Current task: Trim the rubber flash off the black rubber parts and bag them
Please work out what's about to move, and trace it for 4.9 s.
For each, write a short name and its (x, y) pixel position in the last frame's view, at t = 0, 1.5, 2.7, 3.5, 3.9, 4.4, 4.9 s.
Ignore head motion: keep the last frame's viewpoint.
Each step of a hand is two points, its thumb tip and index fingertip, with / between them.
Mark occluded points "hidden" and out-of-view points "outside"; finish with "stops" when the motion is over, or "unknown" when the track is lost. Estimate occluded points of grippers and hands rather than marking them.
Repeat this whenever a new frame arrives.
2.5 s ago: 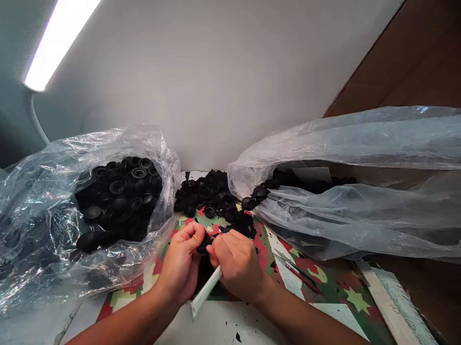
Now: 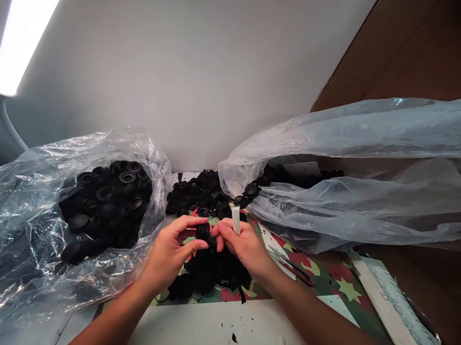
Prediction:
white-handled trimming knife: (236, 222) (239, 230) (238, 237) (212, 257) (215, 265) (190, 305) (232, 244)
black ribbed rubber part: (203, 231) (141, 204) hidden hidden hidden hidden hidden
black ribbed rubber part: hidden hidden (198, 259) (198, 239) (201, 246) (184, 229) (204, 242)
left hand: (209, 242)/(208, 222) (145, 207)/(153, 198) (199, 281)/(206, 250) (206, 245)/(210, 240) (207, 250)/(213, 252) (185, 214)/(188, 221) (201, 240)/(216, 234)
right hand: (214, 224)/(216, 242) (219, 225)/(234, 246) (224, 226)/(219, 241) (210, 248)/(207, 247) (215, 246)/(212, 259) (187, 275)/(194, 283) (211, 240)/(211, 235)

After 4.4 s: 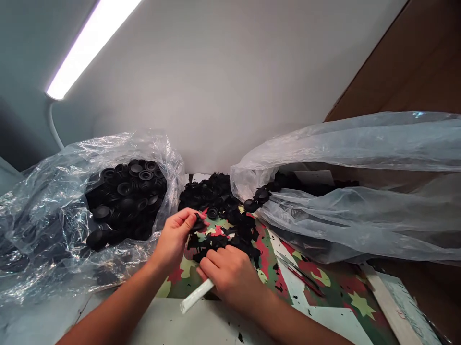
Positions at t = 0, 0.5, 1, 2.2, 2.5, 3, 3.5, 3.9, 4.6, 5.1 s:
white-handled trimming knife: (200, 293) (242, 240) (239, 241) (201, 307) (223, 253) (256, 230) (254, 234) (275, 251) (264, 279) (258, 281)
black ribbed rubber part: (197, 222) (216, 236) (212, 232) (183, 207) (201, 222) (218, 234) (218, 237) (213, 238) stops
left hand: (200, 208)/(201, 216) (214, 233)/(227, 229) (221, 243)/(219, 224) (186, 202)/(189, 205) (202, 226)/(207, 211) (224, 242)/(221, 225) (217, 235)/(216, 231) (215, 237)/(216, 236) stops
right hand: (198, 266)/(203, 275) (222, 235)/(222, 231) (225, 229)/(224, 230) (201, 267)/(211, 281) (214, 240)/(206, 245) (225, 231)/(230, 252) (222, 234)/(225, 252) (251, 235)/(230, 229) (228, 245)/(225, 254) (229, 243)/(223, 256)

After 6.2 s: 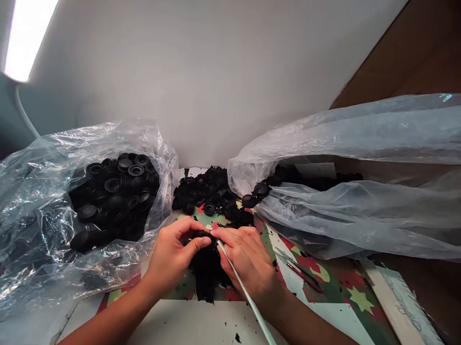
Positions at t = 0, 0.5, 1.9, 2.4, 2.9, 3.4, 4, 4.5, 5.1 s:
white-handled trimming knife: (245, 291) (267, 245) (263, 227) (262, 221) (222, 260) (238, 239) (216, 241) (226, 281) (199, 300)
black ribbed rubber part: (207, 239) (213, 236) (198, 222) hidden hidden hidden hidden hidden hidden
black ribbed rubber part: hidden hidden hidden hidden (199, 252) (204, 242) (214, 245) (209, 249) (195, 226)
left hand: (209, 236)/(210, 235) (213, 243)/(217, 221) (195, 229)/(204, 214) (94, 178)/(100, 173) (200, 257)/(200, 254) (207, 249)/(218, 231) (214, 250)/(224, 234) (216, 260)/(224, 255) (193, 212)/(196, 215)
right hand: (223, 248)/(212, 251) (236, 228)/(234, 233) (236, 224)/(225, 245) (239, 221)/(229, 241) (213, 253)/(210, 264) (224, 235)/(217, 244) (209, 251)/(216, 245) (216, 252)/(237, 271) (201, 264)/(210, 279)

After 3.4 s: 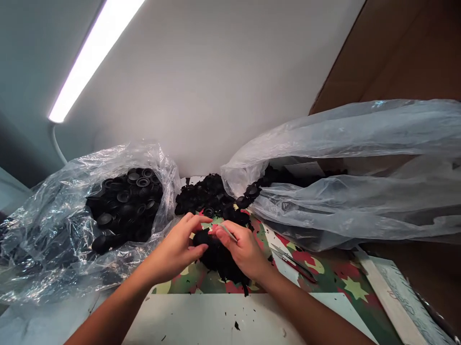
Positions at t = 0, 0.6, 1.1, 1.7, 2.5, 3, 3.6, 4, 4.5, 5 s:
white-handled trimming knife: (230, 234) (214, 239) (222, 271) (200, 288) (244, 229) (232, 255) (218, 254) (210, 264) (204, 295) (226, 245)
black ribbed rubber part: (202, 239) (212, 242) (207, 245) (193, 224) (211, 232) (212, 228) (206, 238) (205, 244) (202, 241) (203, 226)
left hand: (205, 244)/(214, 229) (212, 246)/(220, 233) (213, 254)/(220, 249) (189, 212)/(194, 216) (214, 238)/(210, 225) (213, 232)/(207, 225) (205, 246)/(213, 216) (201, 249)/(217, 237) (206, 226)/(207, 233) (205, 230)/(206, 217)
right hand: (216, 230)/(214, 240) (208, 248)/(214, 242) (213, 247)/(232, 263) (200, 258)/(209, 272) (216, 231)/(225, 246) (216, 234)/(217, 244) (213, 240)/(209, 220) (212, 241)/(219, 252) (209, 253)/(216, 270) (209, 235)/(214, 247)

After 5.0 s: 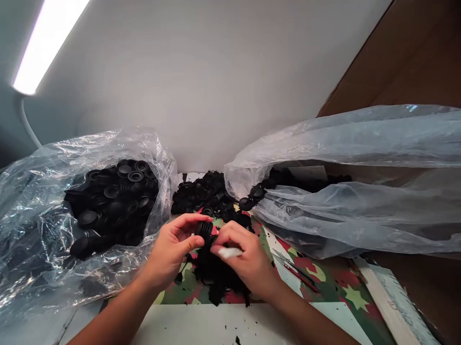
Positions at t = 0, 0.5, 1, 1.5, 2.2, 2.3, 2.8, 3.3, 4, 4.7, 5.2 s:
white-handled trimming knife: (230, 253) (253, 227) (254, 223) (253, 230) (247, 221) (248, 221) (239, 229) (282, 251) (247, 282) (247, 257) (216, 260)
black ribbed rubber part: (205, 231) (215, 237) (209, 235) (166, 207) hidden hidden hidden hidden hidden hidden hidden
left hand: (209, 237)/(208, 221) (217, 244)/(213, 227) (206, 229)/(216, 225) (167, 213)/(175, 206) (188, 218)/(187, 229) (209, 238)/(204, 249) (207, 248)/(216, 223) (218, 249)/(211, 213) (210, 244)/(210, 213) (216, 244)/(216, 218) (210, 249)/(222, 243)
right hand: (212, 242)/(217, 255) (223, 232)/(226, 249) (235, 219)/(228, 238) (233, 223)/(228, 243) (236, 219)/(227, 238) (236, 218)/(227, 238) (226, 225)/(218, 235) (256, 233)/(226, 232) (220, 249)/(210, 249) (224, 237)/(216, 233) (222, 242)/(215, 251)

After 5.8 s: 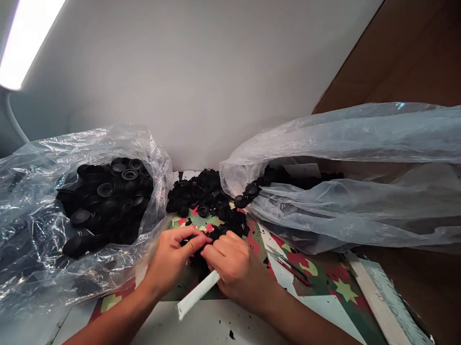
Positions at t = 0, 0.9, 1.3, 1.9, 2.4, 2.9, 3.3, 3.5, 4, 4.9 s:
white-handled trimming knife: (200, 293) (231, 232) (208, 248) (202, 280) (195, 274) (241, 263) (220, 269) (213, 262) (222, 256) (229, 248)
black ribbed rubber part: (196, 245) (208, 238) (204, 241) (199, 243) (184, 217) (203, 238) (201, 244) (203, 246) (196, 231) (211, 237)
left hand: (208, 235)/(209, 245) (203, 232)/(215, 225) (200, 247)/(215, 238) (207, 242)/(211, 249) (183, 220)/(188, 209) (204, 237)/(210, 232) (205, 241)/(211, 242) (206, 243)/(211, 246) (196, 230)/(200, 223) (206, 231)/(210, 227)
right hand: (212, 253)/(208, 270) (208, 242)/(208, 235) (208, 243)/(211, 247) (206, 251)/(214, 266) (190, 259)/(187, 260) (215, 239)/(209, 236) (214, 240)/(206, 245) (219, 234)/(214, 242) (213, 238)/(209, 242) (217, 234)/(208, 228)

